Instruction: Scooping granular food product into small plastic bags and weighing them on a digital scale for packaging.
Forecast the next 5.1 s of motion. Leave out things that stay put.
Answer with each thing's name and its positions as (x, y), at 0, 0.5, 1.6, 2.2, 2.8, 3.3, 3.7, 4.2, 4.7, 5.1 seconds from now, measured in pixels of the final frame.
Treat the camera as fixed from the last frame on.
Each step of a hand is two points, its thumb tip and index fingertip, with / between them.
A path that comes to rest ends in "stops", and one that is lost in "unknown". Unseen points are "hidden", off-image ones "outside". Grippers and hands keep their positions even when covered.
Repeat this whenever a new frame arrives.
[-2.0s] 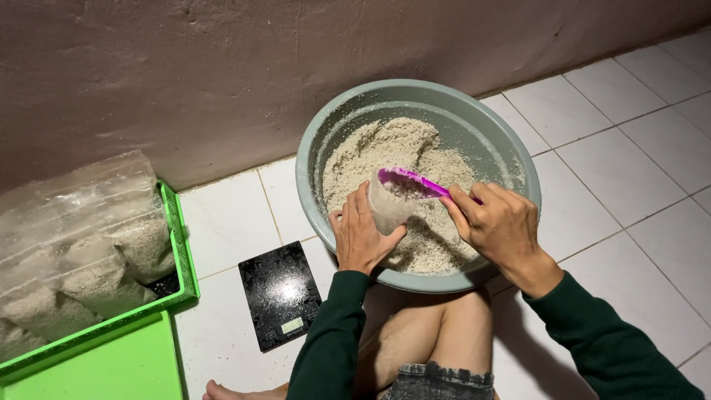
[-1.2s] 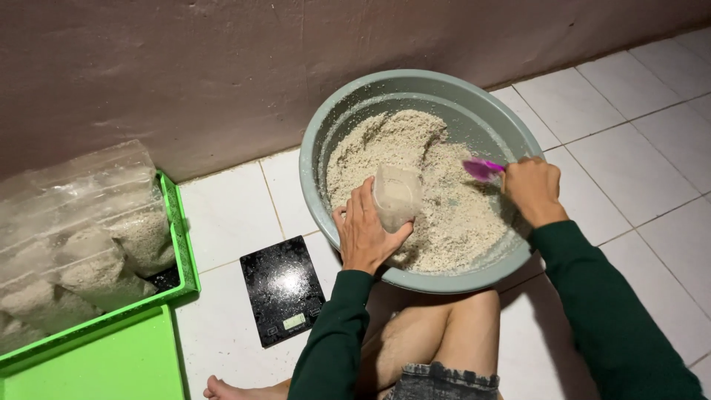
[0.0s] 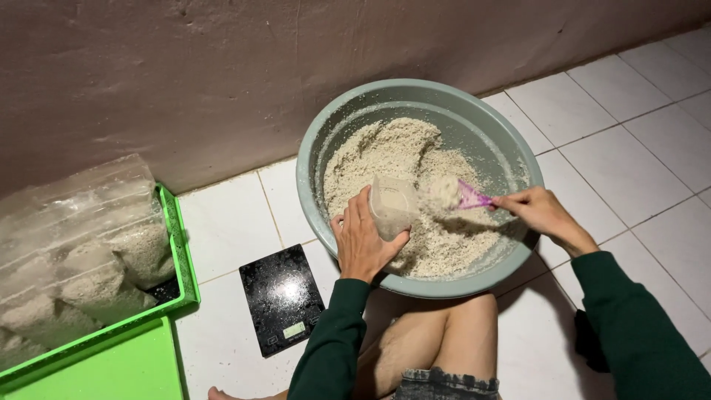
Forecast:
purple plastic scoop: (472, 199) (445, 181) (433, 189) (426, 191) (477, 189) (456, 204) (469, 200) (447, 182) (433, 185) (425, 187)
right hand: (501, 205)/(502, 213) (480, 197)/(473, 194) (460, 201)/(462, 199) (459, 205)/(460, 202) (493, 187)/(498, 195) (477, 202)/(483, 212) (496, 206)/(495, 212) (480, 197)/(474, 193) (462, 196)/(462, 194) (459, 200)/(461, 197)

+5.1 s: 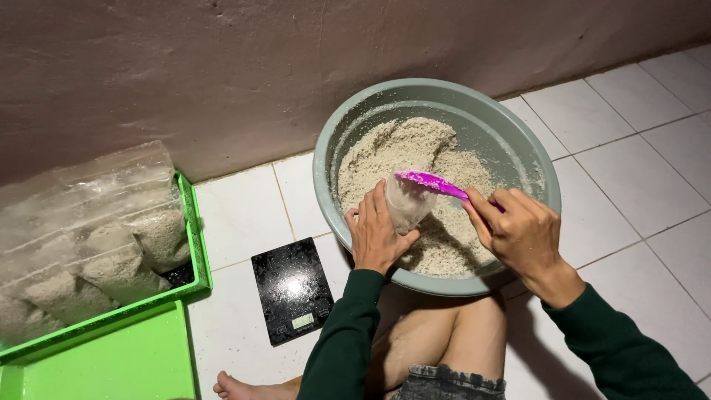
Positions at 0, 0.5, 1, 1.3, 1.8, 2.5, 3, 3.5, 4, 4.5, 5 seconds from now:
purple plastic scoop: (440, 186) (490, 191) (457, 188) (472, 206) (479, 200) (457, 186) (454, 185) (454, 184) (483, 165) (461, 192) (486, 216)
right hand: (473, 199)/(475, 197) (509, 189)/(512, 194) (472, 191)/(479, 195) (489, 208)/(499, 219) (511, 212)/(504, 213) (483, 200)/(476, 195) (483, 201)/(482, 199) (490, 200)/(489, 192) (503, 175)/(505, 180) (480, 204)/(484, 200) (504, 223)/(507, 237)

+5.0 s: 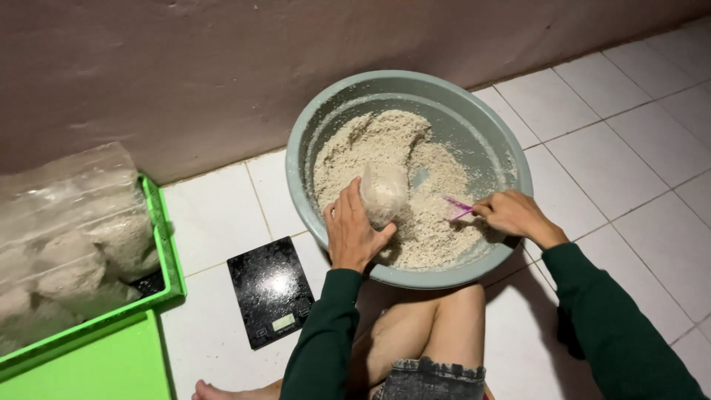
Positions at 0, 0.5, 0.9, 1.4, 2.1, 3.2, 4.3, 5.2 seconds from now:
purple plastic scoop: (461, 208) (451, 170) (427, 178) (425, 175) (420, 177) (426, 245) (455, 264) (455, 264)
small clear plastic bag of grains: (384, 193) (383, 195) (381, 199) (383, 194) (382, 196) (367, 204) (364, 218) (246, 307)
left hand: (389, 227)/(359, 178) (389, 226)/(357, 179) (390, 226)/(357, 178) (391, 225)/(358, 177) (390, 224)/(357, 177) (341, 182)/(344, 167) (340, 192)/(336, 189) (214, 307)/(209, 306)
right hand: (478, 214)/(483, 227) (480, 180)/(474, 192) (456, 187)/(444, 190) (450, 188)/(451, 188) (450, 190)/(449, 188) (426, 228)/(425, 213) (393, 209)/(396, 211) (270, 276)/(271, 279)

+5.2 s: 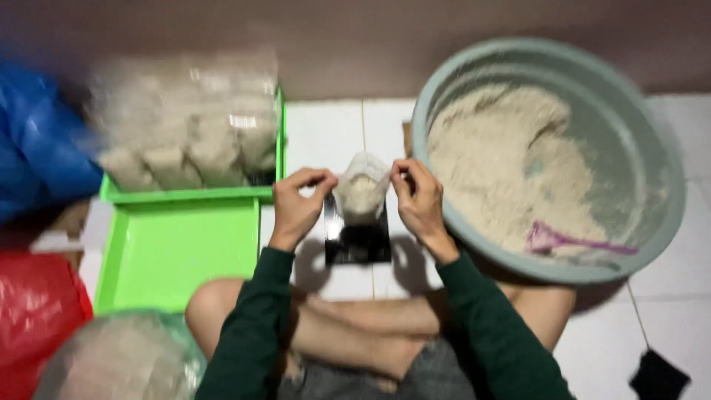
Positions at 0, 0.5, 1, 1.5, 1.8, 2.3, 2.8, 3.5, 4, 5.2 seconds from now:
purple plastic scoop: (563, 241) (563, 241) (563, 241) (563, 241) (563, 241) (563, 241) (563, 241) (563, 241) (563, 241) (575, 196)
small clear plastic bag of grains: (362, 191) (359, 206) (368, 213) (373, 209) (374, 209) (375, 212) (374, 211) (364, 206) (399, 189) (508, 152)
left hand: (337, 181)/(334, 177) (341, 206)/(340, 198) (345, 240)/(346, 213) (344, 237)/(347, 205) (335, 234)/(347, 203) (325, 228)/(339, 205) (327, 238)/(342, 199) (348, 208)/(345, 197) (373, 171)/(372, 167) (524, 185)/(495, 122)
right hand: (392, 172)/(392, 176) (390, 198)/(389, 198) (376, 235)/(383, 208) (385, 239)/(388, 207) (388, 235)/(389, 204) (396, 228)/(393, 206) (392, 226)/(389, 212) (389, 206)/(387, 196) (432, 195)/(432, 195) (593, 207)/(603, 214)

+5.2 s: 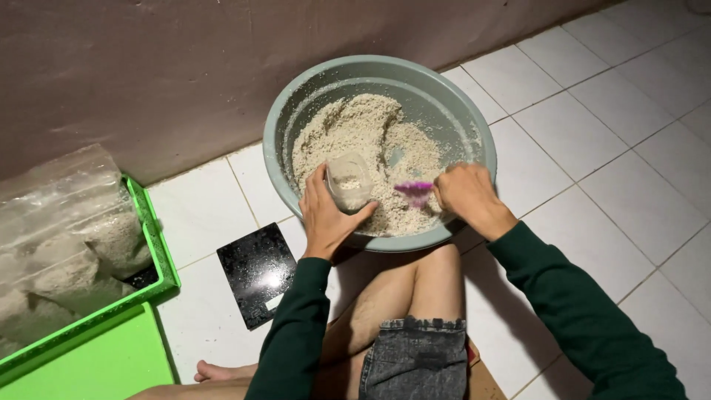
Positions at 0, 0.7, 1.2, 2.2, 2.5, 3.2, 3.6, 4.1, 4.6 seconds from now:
purple plastic scoop: (422, 190) (429, 195) (433, 190) (374, 169) (401, 151) (456, 157) (428, 184) (422, 187) (403, 158)
right hand: (438, 192)/(449, 194) (449, 193)/(455, 204) (457, 190)/(460, 199) (403, 178)/(402, 171) (434, 165)/(432, 160) (481, 160)/(481, 164) (450, 181)/(456, 185) (450, 189)/(450, 190) (434, 163)/(430, 158)

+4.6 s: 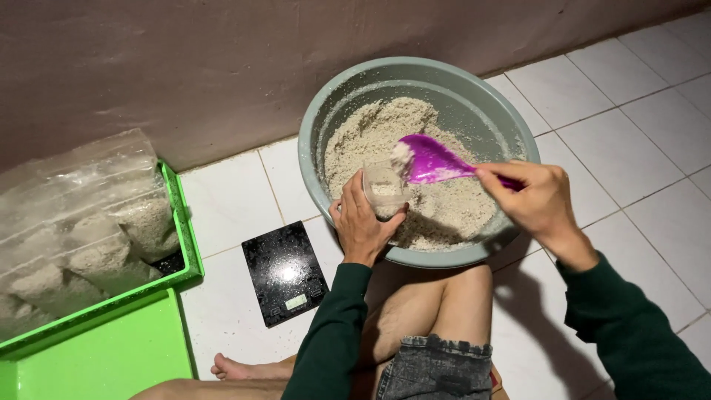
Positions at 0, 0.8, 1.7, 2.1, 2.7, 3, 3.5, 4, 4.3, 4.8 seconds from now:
purple plastic scoop: (450, 166) (455, 219) (465, 235) stops
small clear plastic bag of grains: (384, 189) (388, 188) (365, 198) (345, 185) (275, 283) (278, 278) (290, 263) stops
left hand: (402, 213)/(362, 170) (403, 211)/(363, 169) (342, 182)/(341, 178) (315, 180)/(312, 180) (250, 290)/(250, 286) (264, 293)/(257, 278) (270, 300)/(262, 273) (270, 298)/(262, 278) (259, 298)/(260, 276) (246, 294)/(252, 278)
right hand: (481, 173)/(478, 168) (470, 222)/(484, 232) (391, 198)/(391, 193) (382, 182)/(388, 183) (301, 270)/(300, 271) (310, 265)/(303, 264) (310, 287)/(302, 256) (312, 286)/(301, 255) (314, 277)/(299, 251) (320, 265)/(312, 243)

